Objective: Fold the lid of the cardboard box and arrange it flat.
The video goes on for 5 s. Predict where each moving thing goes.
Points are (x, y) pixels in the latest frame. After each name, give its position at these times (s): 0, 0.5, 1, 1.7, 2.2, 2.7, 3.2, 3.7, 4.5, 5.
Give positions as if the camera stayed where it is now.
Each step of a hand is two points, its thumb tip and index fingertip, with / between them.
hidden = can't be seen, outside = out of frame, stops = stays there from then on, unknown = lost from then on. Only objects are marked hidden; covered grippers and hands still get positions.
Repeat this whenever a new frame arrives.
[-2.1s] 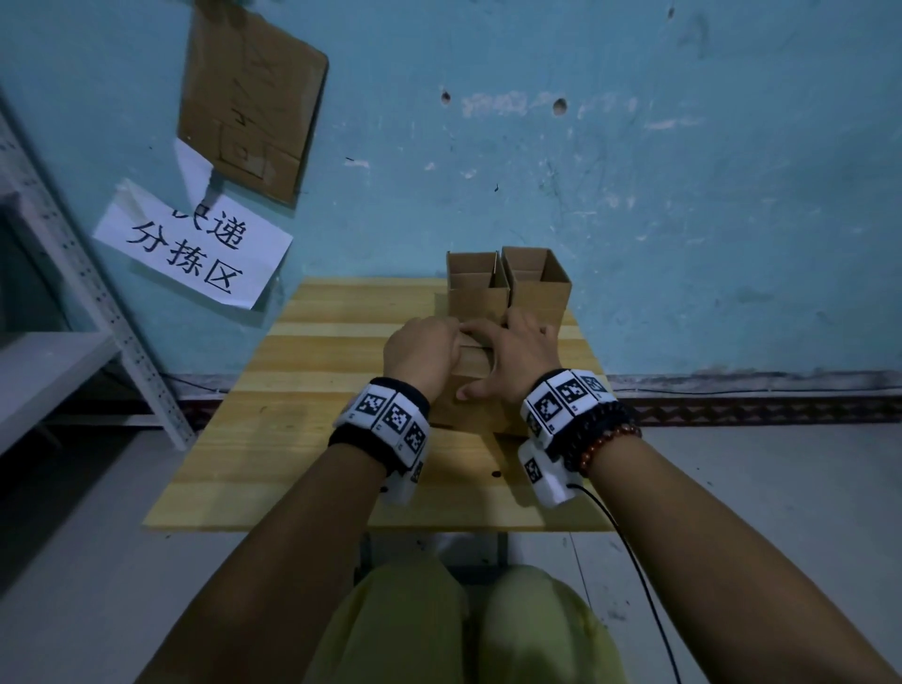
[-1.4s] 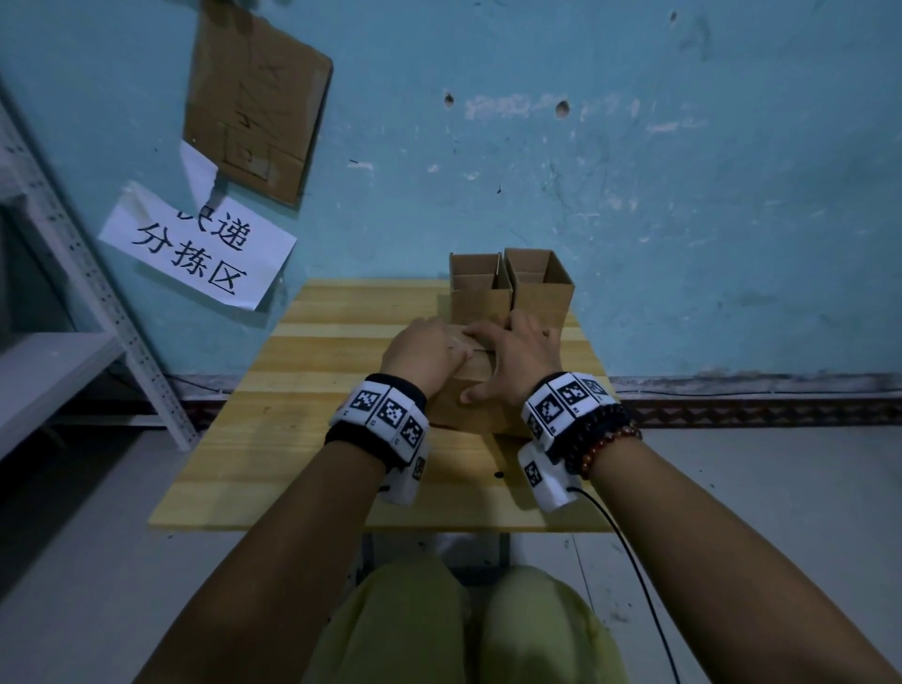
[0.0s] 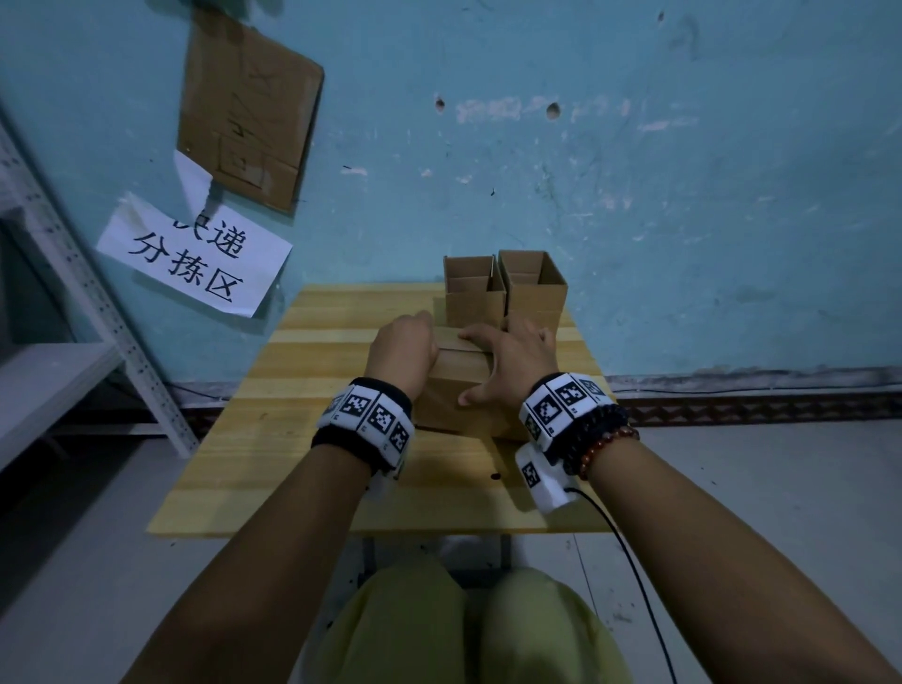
left hand: (419, 327)/(418, 330) (435, 341)/(429, 348) (430, 341)/(429, 348) (429, 332)/(422, 334) (423, 329)/(429, 339) (430, 344)/(418, 319) (426, 345)/(429, 330) (431, 341)/(430, 329) (420, 333)/(424, 359) (425, 332)/(424, 367)

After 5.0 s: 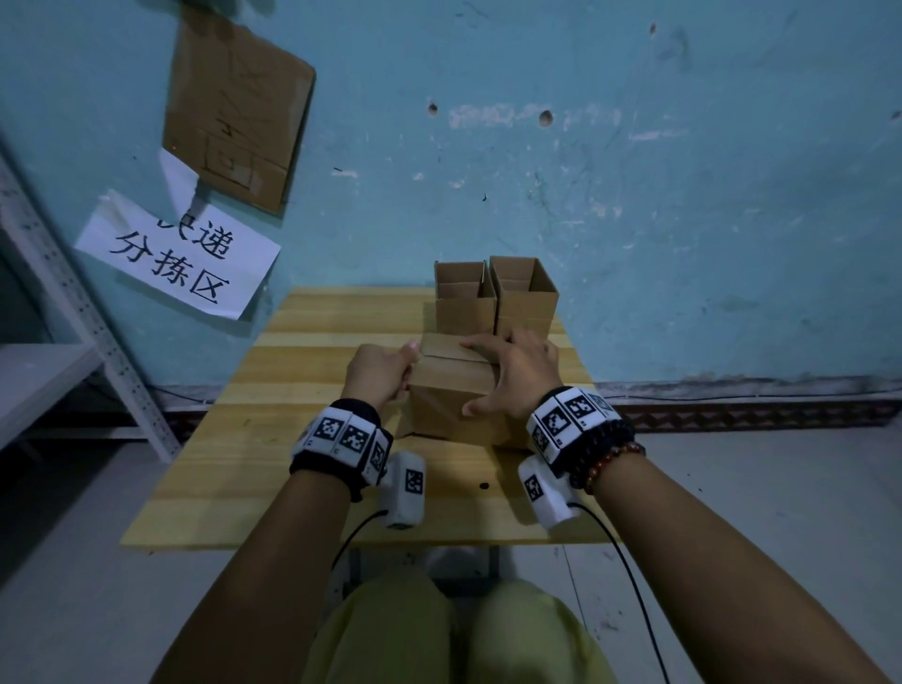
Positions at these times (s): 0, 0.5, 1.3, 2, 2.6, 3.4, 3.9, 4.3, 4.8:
left hand: (414, 339)/(413, 374) (412, 345)/(404, 377) (408, 360)/(412, 365) (409, 372)/(420, 378) (408, 364)/(418, 387) (394, 370)/(409, 373) (400, 386)/(398, 380) (368, 384)/(377, 381) (353, 415)/(350, 410)

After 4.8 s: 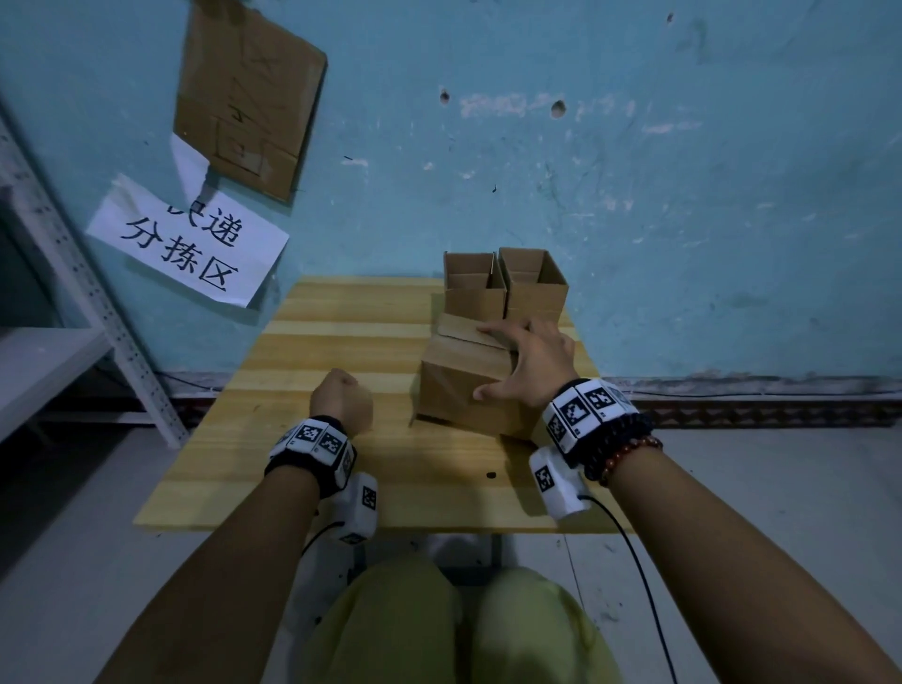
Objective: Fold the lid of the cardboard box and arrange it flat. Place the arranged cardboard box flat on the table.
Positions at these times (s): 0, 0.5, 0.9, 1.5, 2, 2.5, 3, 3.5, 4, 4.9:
left hand: (362, 402)/(359, 398) (337, 406)/(352, 406) (331, 398)/(335, 393) (324, 394)/(328, 386) (422, 336)/(426, 323) (454, 360)/(447, 338) (452, 359)/(449, 349) (460, 382)/(443, 341) (461, 373)/(449, 328) (450, 401)/(427, 303)
right hand: (471, 393)/(480, 324) (469, 397)/(475, 327) (468, 398)/(475, 328) (469, 399)/(475, 328) (467, 398)/(471, 327) (490, 381)/(509, 319) (507, 372)/(523, 346) (503, 393)/(513, 350) (504, 392)/(499, 346) (509, 385)/(538, 320)

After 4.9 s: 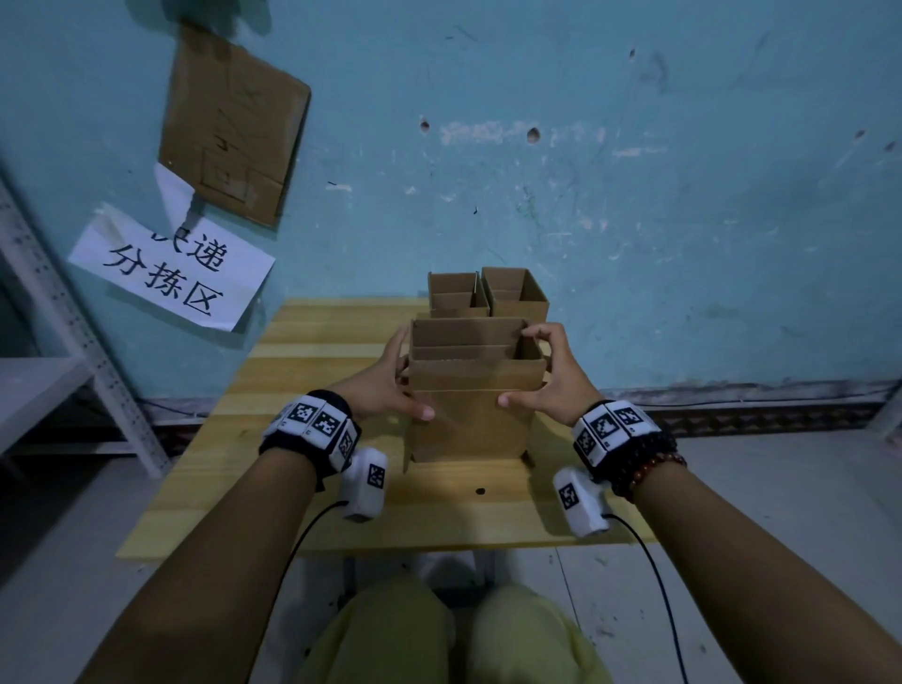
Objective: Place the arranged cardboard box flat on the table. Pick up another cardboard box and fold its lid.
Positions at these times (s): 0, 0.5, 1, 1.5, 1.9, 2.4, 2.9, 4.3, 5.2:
brown cardboard box: (472, 394) (458, 384) (443, 383) (463, 402) (480, 444) (476, 444) stops
brown cardboard box: (458, 295) (458, 295) (458, 295) (458, 295) (458, 295) (458, 295) (470, 317) (463, 312) (455, 384)
left hand: (437, 419)/(412, 324) (414, 368)/(403, 342) (400, 380)/(401, 360) (409, 412)/(389, 379) (421, 456)/(431, 438) (423, 435)/(435, 433) (448, 323)/(461, 287) (431, 291)/(421, 294) (402, 346)/(421, 298)
right hand: (494, 401)/(519, 337) (492, 383)/(520, 332) (495, 386)/(529, 362) (525, 398)/(544, 393) (548, 438)/(537, 421) (508, 465)/(495, 433) (504, 462)/(491, 427) (503, 471)/(492, 435) (495, 454)/(502, 419)

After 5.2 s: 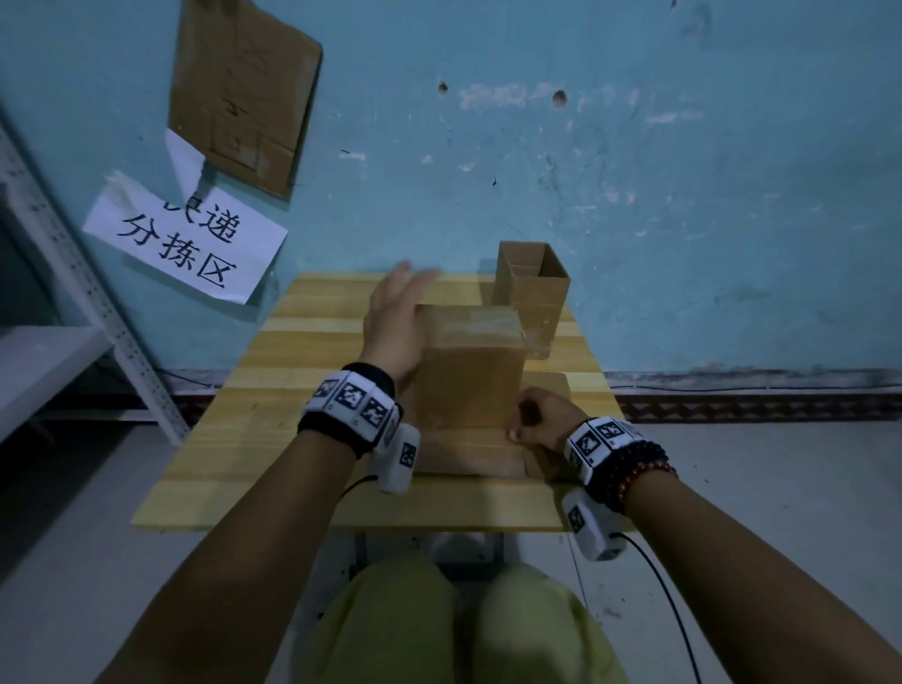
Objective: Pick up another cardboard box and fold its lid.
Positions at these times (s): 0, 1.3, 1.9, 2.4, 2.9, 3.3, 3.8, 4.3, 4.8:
left hand: (414, 323)/(435, 272) (471, 329)/(466, 298) stops
right hand: (508, 436)/(517, 400) (486, 319)/(474, 311) (488, 320)/(471, 309) (492, 317)/(480, 304) (484, 309)/(485, 311) (484, 307)/(485, 315) (485, 311)/(479, 312) (487, 305)/(484, 309) (497, 313)/(486, 314)

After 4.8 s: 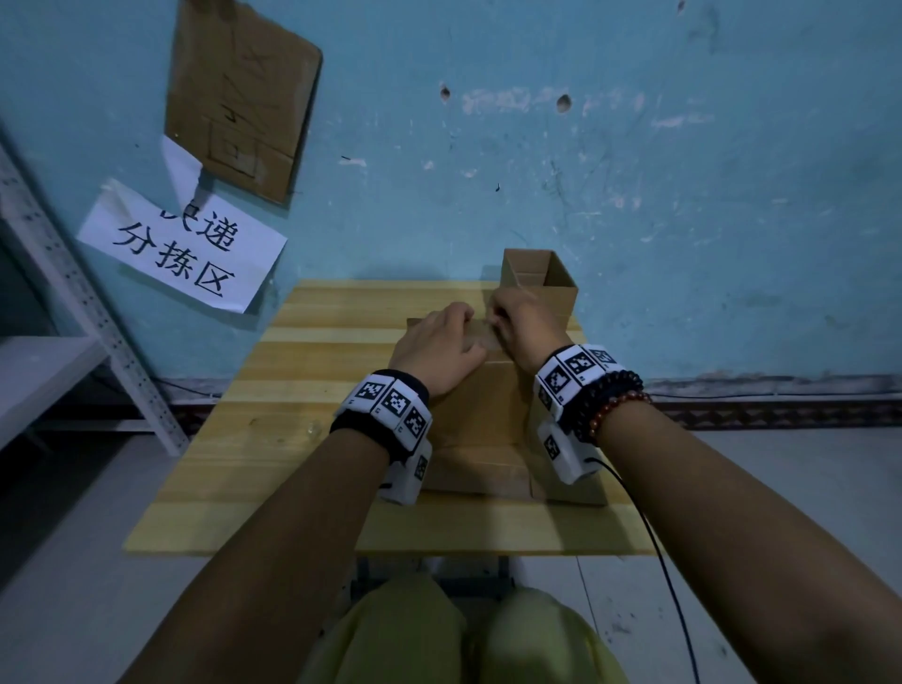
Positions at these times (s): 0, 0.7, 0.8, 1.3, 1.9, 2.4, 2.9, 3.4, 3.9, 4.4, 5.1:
brown cardboard box: (474, 386) (475, 388) (473, 388) (480, 385) (482, 387) (488, 387) (494, 389) (499, 394) (493, 392) (489, 402) (493, 404)
left hand: (480, 340)/(470, 307) (481, 340)/(486, 319) (482, 342)/(488, 324) (499, 332)/(499, 340) (494, 331)/(504, 332) (498, 333)/(502, 333) (493, 336)/(505, 325) (490, 330)/(493, 319) (480, 332)/(488, 317) (542, 364)/(511, 323) (534, 363)/(512, 321)
right hand: (504, 325)/(493, 327) (515, 324)/(501, 322) (515, 322)/(502, 320) (506, 322)/(498, 326) (496, 341)/(493, 322) (500, 337)/(507, 342) (511, 325)/(521, 338) (515, 329)/(510, 335) (513, 323)/(517, 328) (538, 332)/(530, 333) (518, 337)/(544, 351)

